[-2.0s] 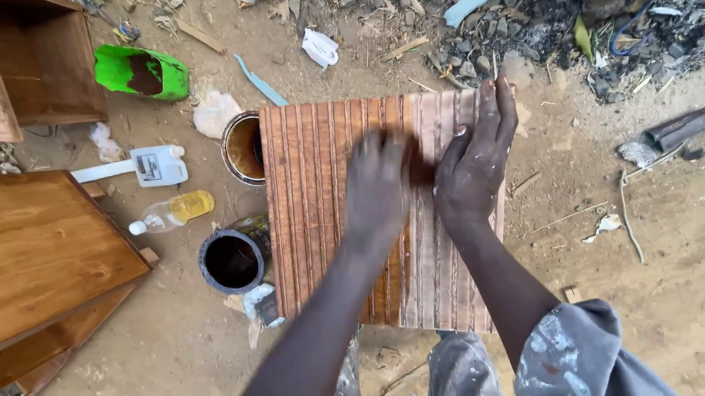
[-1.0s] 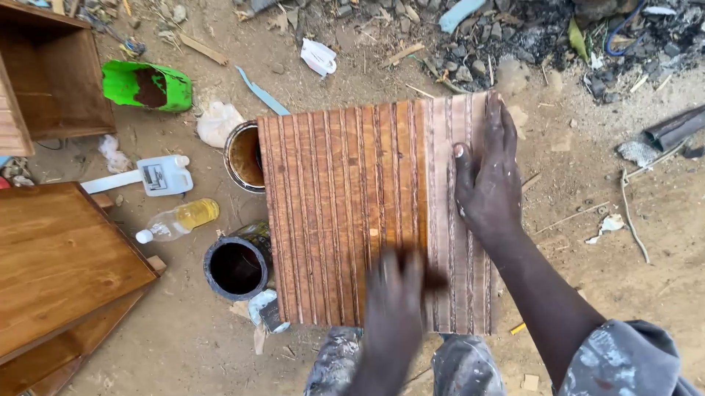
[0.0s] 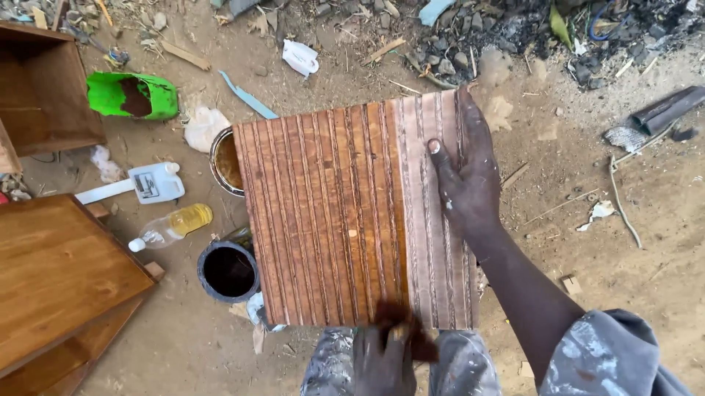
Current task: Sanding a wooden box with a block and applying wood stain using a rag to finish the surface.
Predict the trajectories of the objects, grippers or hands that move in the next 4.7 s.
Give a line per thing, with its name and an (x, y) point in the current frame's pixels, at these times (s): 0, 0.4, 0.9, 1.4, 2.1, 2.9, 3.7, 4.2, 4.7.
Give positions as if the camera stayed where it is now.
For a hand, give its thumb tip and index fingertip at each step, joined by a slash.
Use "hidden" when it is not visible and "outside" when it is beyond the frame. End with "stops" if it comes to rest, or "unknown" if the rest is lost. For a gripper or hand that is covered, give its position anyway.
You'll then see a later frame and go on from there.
brown stain-soaked rag: (405, 328) (404, 111) (415, 282) (432, 326) (423, 282) (418, 123) (438, 283) (437, 108) hidden
left hand: (407, 331)/(404, 319) (396, 127)/(397, 101) (408, 296)/(411, 266) (421, 320)/(420, 297) (426, 310)/(406, 286) (423, 148)/(413, 114) (442, 286)/(428, 263) (444, 129)/(437, 114) unknown
right hand: (430, 135)/(464, 86) (430, 137)/(468, 91) (434, 137)/(470, 92) (432, 136)/(475, 92) (438, 139)/(476, 94) (467, 126)/(472, 92) (464, 137)/(471, 98) (466, 133)/(469, 96) (459, 129)/(464, 95)

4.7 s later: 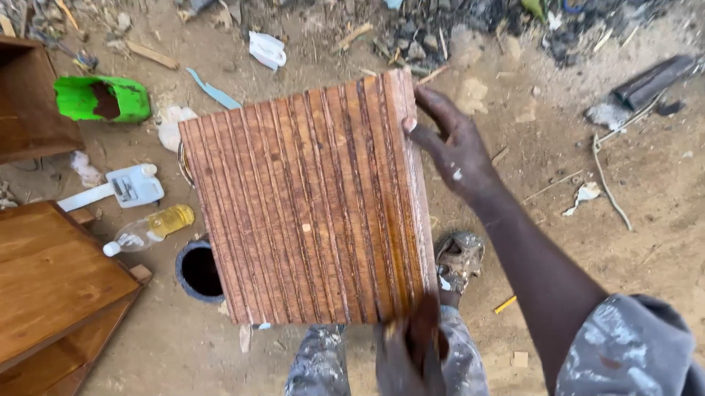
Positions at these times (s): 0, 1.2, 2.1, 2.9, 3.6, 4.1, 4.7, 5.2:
wooden drawer with grooved front: (313, 207) (321, 217) (317, 210) (317, 224) (322, 228) (274, 232) (245, 237) (254, 229)
brown stain-soaked rag: hidden (419, 226) hidden (406, 75) (178, 114) (193, 203) (231, 322) (176, 131)
right hand: (408, 127)/(417, 91) (426, 133)/(419, 98) (413, 125)/(410, 102) (415, 104)/(409, 110) (400, 109)/(415, 93) (221, 170)/(221, 140) (199, 176)/(202, 145) (207, 171)/(211, 140)

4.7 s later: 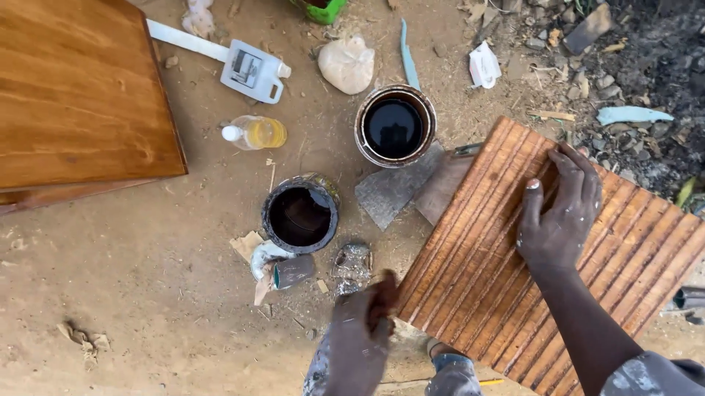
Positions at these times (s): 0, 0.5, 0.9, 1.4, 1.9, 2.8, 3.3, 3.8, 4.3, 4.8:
wooden drawer with grooved front: (545, 264) (555, 262) (553, 262) (563, 259) (564, 261) (570, 262) (569, 266) (566, 268) (540, 276) (604, 285)
brown stain-soaked rag: (382, 299) (508, 111) (396, 319) (397, 336) (422, 341) (493, 371) (514, 393) outside (446, 356) (461, 243)
left hand: (383, 316)/(386, 291) (500, 132)/(508, 108) (388, 345)/(412, 321) (403, 366)/(405, 344) (426, 363)/(416, 337) (493, 389)/(495, 359) outside/(515, 372) outside/(448, 389) (453, 358)/(440, 334) (463, 272)/(455, 235)
right hand: (535, 180)/(552, 154) (536, 178)/(555, 153) (538, 179)/(553, 155) (544, 178)/(560, 155) (547, 179)/(563, 153) (548, 178)/(560, 152) (549, 181)/(561, 155) (534, 184)/(563, 155) (664, 234)/(656, 238) (629, 333)/(682, 341)

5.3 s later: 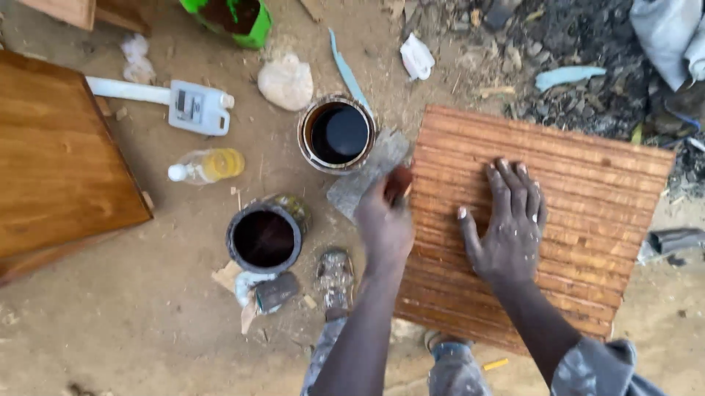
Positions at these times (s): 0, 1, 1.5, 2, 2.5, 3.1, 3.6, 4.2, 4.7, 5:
wooden drawer with grooved front: (531, 233) (538, 243) (612, 266) (619, 258) (507, 271) (526, 253) (564, 256) (586, 262) (566, 255) (572, 257)
brown stain-soaked rag: (398, 185) (362, 277) (554, 346) (396, 303) (431, 287) (517, 300) (579, 200) (591, 198) (617, 253) (583, 190)
left hand: (403, 186)/(405, 176) (367, 288)/(365, 265) (565, 354)/(551, 331) (407, 314)/(397, 286) (439, 305)/(423, 274) (504, 331)/(519, 302) (571, 224)/(584, 207) (584, 210)/(595, 197) (613, 263)/(632, 246) (582, 204)/(601, 189)
right hand: (462, 202)/(493, 161) (490, 219)/(512, 180) (592, 291)/(694, 262) outside (629, 257)/(607, 233) (608, 262)/(596, 244) (630, 252)/(588, 257) (643, 250)/(603, 255) (628, 250)/(604, 232) (629, 257)/(611, 239)

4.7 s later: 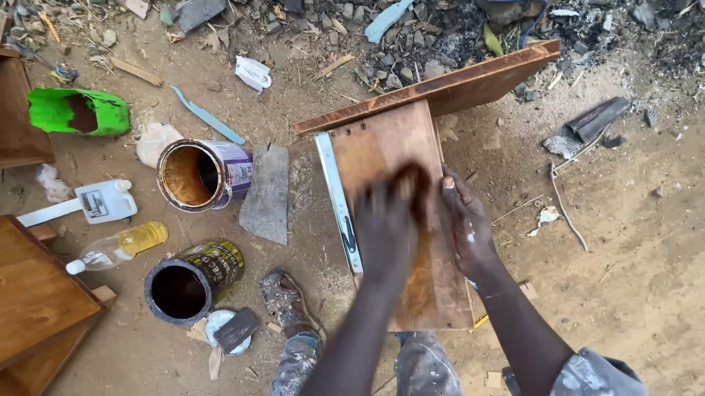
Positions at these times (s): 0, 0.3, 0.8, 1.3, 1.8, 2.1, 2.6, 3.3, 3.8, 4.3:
wooden drawer with grooved front: (399, 207) (401, 207) (405, 209) (402, 203) (402, 207) (409, 204) (405, 213) (408, 205) (398, 211) (332, 221)
brown stain-soaked rag: (410, 189) (363, 140) (426, 132) (433, 174) (447, 335) (382, 316) (379, 346) (369, 286) (363, 347) (258, 182)
left hand: (415, 201)/(417, 176) (373, 153)/(378, 131) (431, 160)/(432, 144) (436, 198)/(444, 174) (448, 353)/(449, 328) (365, 333)/(370, 313) (382, 353)/(382, 331) (372, 326)/(365, 287) (348, 332)/(340, 312) (259, 205)/(261, 192)
right hand: (447, 177)/(432, 167) (449, 184)/(439, 171) (486, 228)/(459, 174) (494, 168)/(446, 167) (457, 196)/(465, 182) (461, 183)/(470, 182) (445, 174)/(449, 199) (454, 182)/(469, 186) (406, 179)/(416, 182) (253, 260)/(270, 221)

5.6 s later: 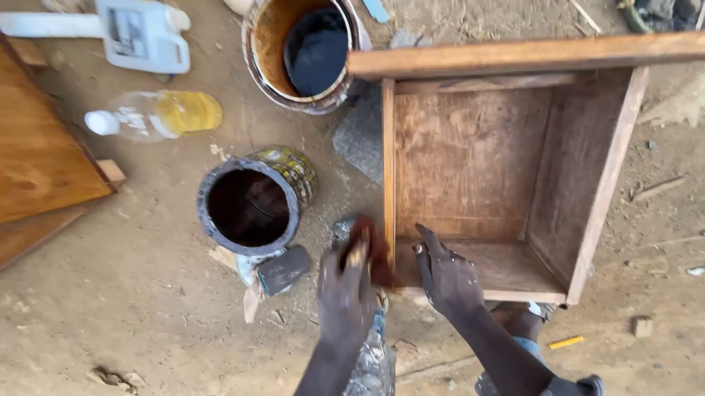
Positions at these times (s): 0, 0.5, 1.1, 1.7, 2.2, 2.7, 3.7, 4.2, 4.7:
wooden drawer with grooved front: (496, 171) (492, 168) (480, 169) (462, 169) (474, 169) (471, 167) (471, 168) (468, 168) (464, 174)
brown stain-soaked rag: (370, 251) (390, 250) (580, 299) (508, 263) (533, 261) (457, 225) (427, 271) (398, 233) (395, 252)
left hand: (360, 257)/(366, 234) (388, 264)/(396, 236) (567, 316)/(554, 293) (510, 270)/(509, 263) (535, 279)/(536, 275) (456, 243)/(456, 234) (423, 275)/(427, 283) (411, 249)/(407, 248) (402, 269)/(406, 259)
right hand: (417, 251)/(418, 224) (442, 252)/(436, 236) (653, 239)/(579, 232) (602, 241)/(570, 233) (613, 232)/(572, 224) (608, 244)/(565, 231) (616, 241)/(579, 236) (607, 246)/(573, 246) (599, 245)/(562, 241)

